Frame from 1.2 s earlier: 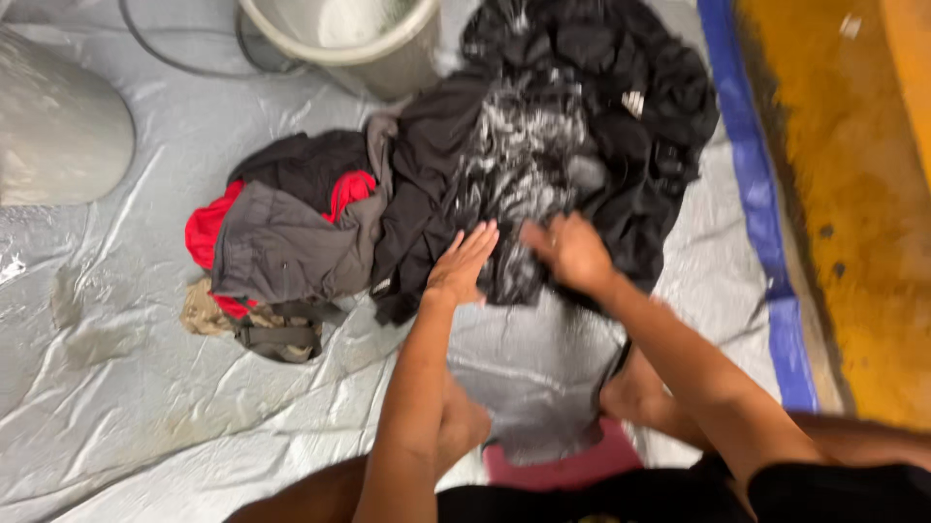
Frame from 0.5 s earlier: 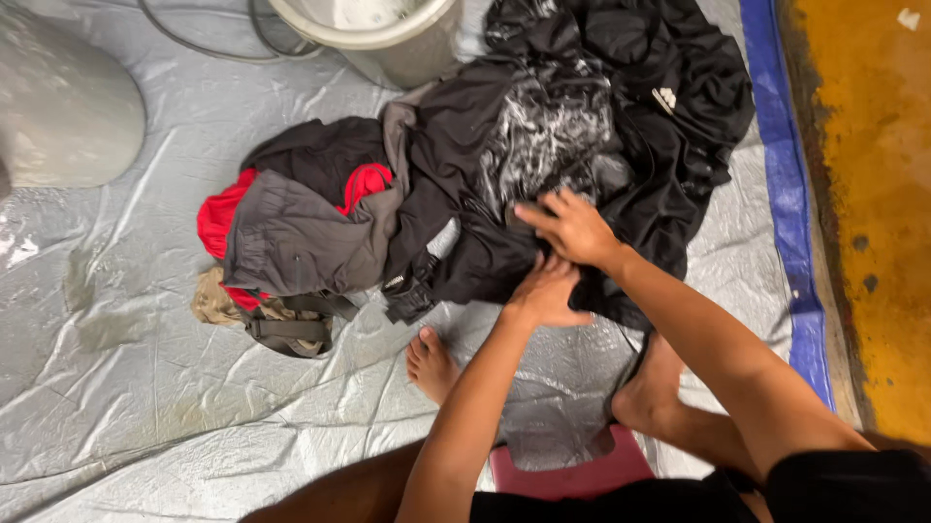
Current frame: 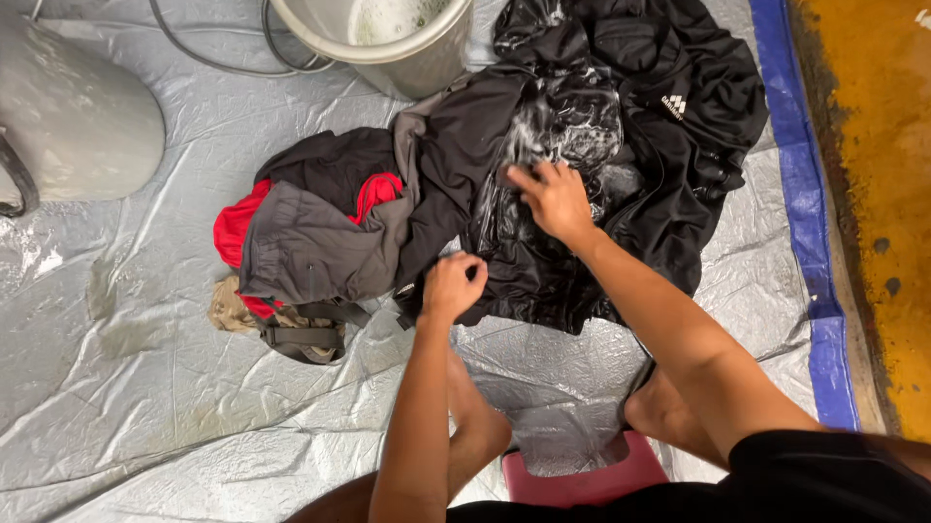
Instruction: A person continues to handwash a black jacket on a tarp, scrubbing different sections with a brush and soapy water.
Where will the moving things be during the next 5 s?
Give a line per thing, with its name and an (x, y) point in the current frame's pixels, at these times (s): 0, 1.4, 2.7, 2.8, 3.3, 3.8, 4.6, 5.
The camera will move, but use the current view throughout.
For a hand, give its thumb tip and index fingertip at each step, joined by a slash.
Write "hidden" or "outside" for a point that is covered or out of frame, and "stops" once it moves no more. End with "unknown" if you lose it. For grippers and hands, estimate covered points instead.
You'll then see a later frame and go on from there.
small scrub brush: (521, 177) (509, 335) (561, 168) (562, 162) (580, 264) (529, 265) (501, 278) (494, 289)
black jacket with white logo: (594, 163) (594, 165) (603, 132) (604, 130) (602, 150) (595, 162) (592, 160) (588, 170)
left hand: (490, 271)/(487, 270) (502, 221)/(494, 203) (545, 185)/(552, 149) (543, 192)/(547, 155) (503, 290)/(523, 233) (491, 302)/(514, 264) (486, 303)/(511, 262) (468, 298)/(510, 262)
right hand: (517, 200)/(497, 169) (498, 343)/(508, 337) (568, 194)/(560, 158) (569, 187)/(560, 150) (592, 278)/(570, 256) (518, 284)/(537, 261) (508, 299)/(498, 270) (497, 303)/(473, 281)

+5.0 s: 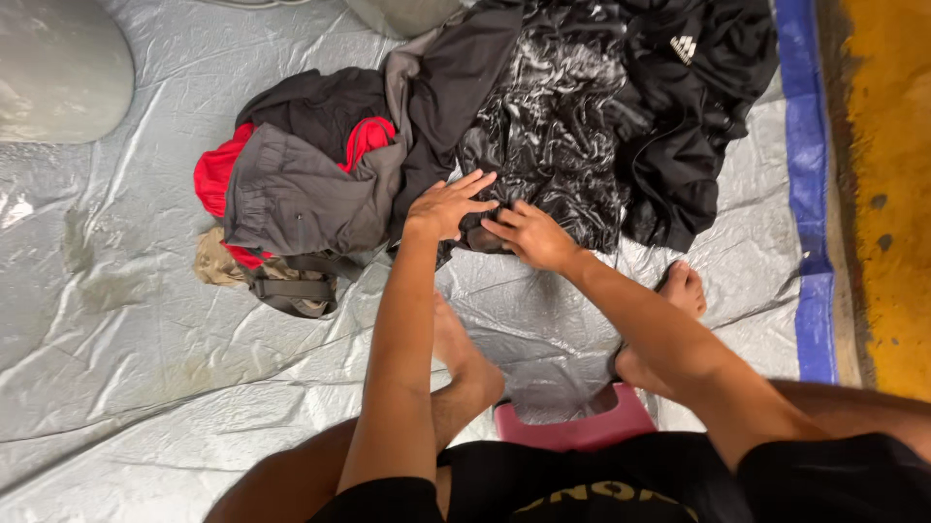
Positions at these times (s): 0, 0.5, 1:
small scrub brush: (489, 237) (517, 250) (556, 243)
left hand: (462, 248)/(505, 211) (488, 233)/(496, 210) (482, 217)/(493, 178)
right hand: (492, 251)/(467, 227) (526, 266)/(506, 254) (555, 264)/(547, 250)

